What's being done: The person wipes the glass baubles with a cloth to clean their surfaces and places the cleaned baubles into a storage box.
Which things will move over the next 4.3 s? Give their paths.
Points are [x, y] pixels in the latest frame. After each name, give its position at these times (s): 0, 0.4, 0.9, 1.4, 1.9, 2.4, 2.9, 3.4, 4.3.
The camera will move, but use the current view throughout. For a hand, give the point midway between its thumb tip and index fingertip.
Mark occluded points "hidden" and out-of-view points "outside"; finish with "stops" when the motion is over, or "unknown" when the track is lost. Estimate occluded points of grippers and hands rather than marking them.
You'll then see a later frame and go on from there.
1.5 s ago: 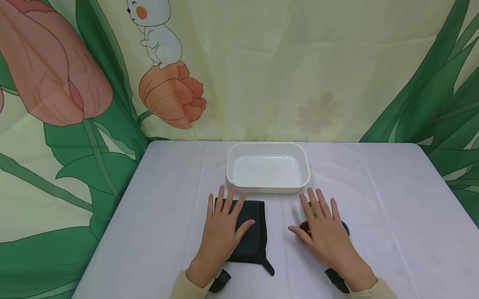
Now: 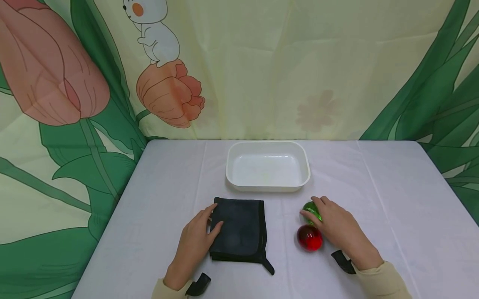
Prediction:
dark gray cleaning cloth: [239, 230] [239, 230] [239, 229] [240, 226] [249, 222] [255, 223] [262, 222] [263, 218] [258, 215]
green glass bauble: [313, 213] [312, 212] [312, 206] [307, 205] [293, 208] [273, 212] [275, 210] [273, 210] [269, 209]
left hand: [222, 215] [220, 213] [222, 215] [225, 210] [236, 205] [249, 208] [260, 218] [269, 216] [268, 212]
right hand: [310, 209] [308, 209] [310, 203] [304, 202] [289, 206] [268, 212] [270, 210] [269, 208] [270, 204]

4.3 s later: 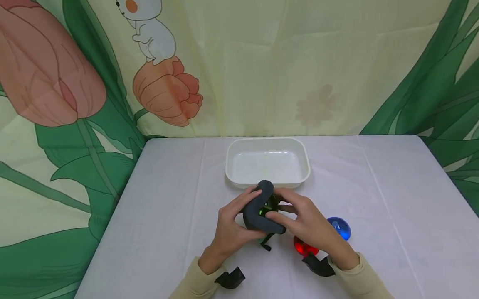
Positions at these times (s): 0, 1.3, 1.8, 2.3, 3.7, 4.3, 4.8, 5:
left hand: [267, 210] [267, 208] [264, 205] [265, 205] [263, 203] stops
right hand: [270, 202] [279, 207] [278, 208] [279, 205] [278, 206] [280, 202] [279, 208] [279, 207]

